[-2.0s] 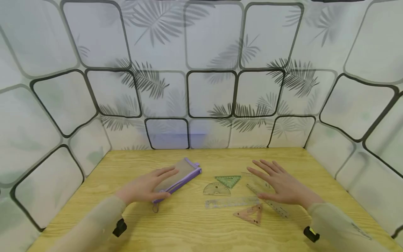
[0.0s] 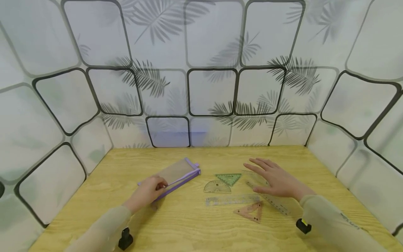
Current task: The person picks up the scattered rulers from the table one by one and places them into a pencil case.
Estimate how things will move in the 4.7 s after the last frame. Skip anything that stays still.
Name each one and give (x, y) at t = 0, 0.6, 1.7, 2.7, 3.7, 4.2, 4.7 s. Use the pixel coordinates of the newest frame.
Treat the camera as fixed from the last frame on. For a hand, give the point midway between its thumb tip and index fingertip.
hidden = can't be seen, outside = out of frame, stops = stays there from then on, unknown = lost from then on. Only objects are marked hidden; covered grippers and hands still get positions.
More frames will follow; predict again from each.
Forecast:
purple mesh zipper pencil case: (174, 178) (171, 183) (162, 197) (157, 201) (158, 202) stops
left hand: (167, 188) (167, 195) (160, 205) (155, 208) (155, 209) (157, 210) (159, 210)

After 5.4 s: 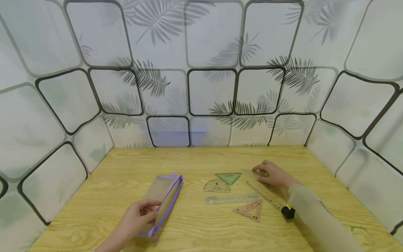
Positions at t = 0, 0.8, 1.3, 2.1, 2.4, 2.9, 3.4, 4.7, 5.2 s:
clear triangle ruler: (256, 174) (256, 174) (256, 174) (257, 175) (259, 175) (259, 175) (257, 174) (233, 176) (217, 182)
right hand: (254, 174) (254, 175) (254, 175) (256, 175) (258, 173) (258, 174) (260, 171) (237, 173) (221, 180)

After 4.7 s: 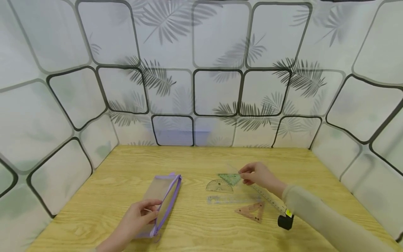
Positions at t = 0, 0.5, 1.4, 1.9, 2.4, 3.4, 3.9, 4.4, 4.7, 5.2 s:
purple mesh zipper pencil case: (161, 202) (161, 200) (163, 199) (164, 198) (166, 198) (168, 199) stops
clear triangle ruler: (236, 176) (220, 182) (196, 191) (190, 191) (184, 191) (176, 194) (174, 195) hidden hidden hidden
left hand: (161, 208) (161, 204) (162, 202) (162, 202) (163, 202) stops
right hand: (240, 174) (224, 180) (201, 187) (196, 187) (190, 185) (182, 188) (181, 190) (184, 188) (186, 188) (190, 186)

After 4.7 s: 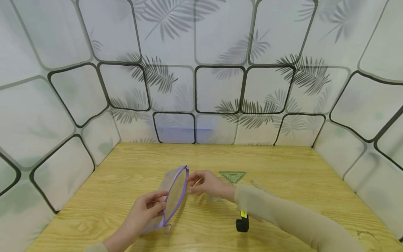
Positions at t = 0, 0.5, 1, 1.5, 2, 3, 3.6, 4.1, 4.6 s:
right hand: (187, 186) (192, 184) (202, 176) (213, 168) (220, 167) (230, 173) (230, 176) stops

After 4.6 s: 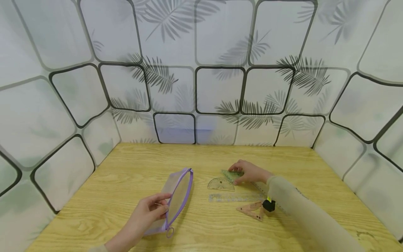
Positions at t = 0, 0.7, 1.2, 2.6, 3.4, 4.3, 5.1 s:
green triangle ruler: (232, 176) (232, 175) (234, 176) (234, 178) (228, 177) (215, 181) (202, 183)
right hand: (230, 177) (232, 176) (234, 175) (236, 173) (232, 175) (221, 180) (208, 182)

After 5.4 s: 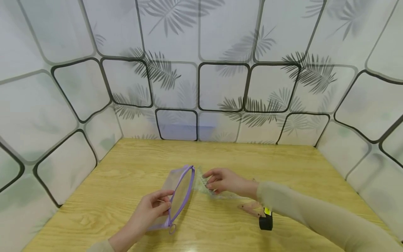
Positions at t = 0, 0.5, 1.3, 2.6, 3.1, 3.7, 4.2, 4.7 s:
green triangle ruler: (201, 183) (192, 184) (185, 186) (181, 192) stops
right hand: (205, 181) (198, 182) (191, 184) (194, 183) (199, 182) (209, 179) (222, 175) (237, 172)

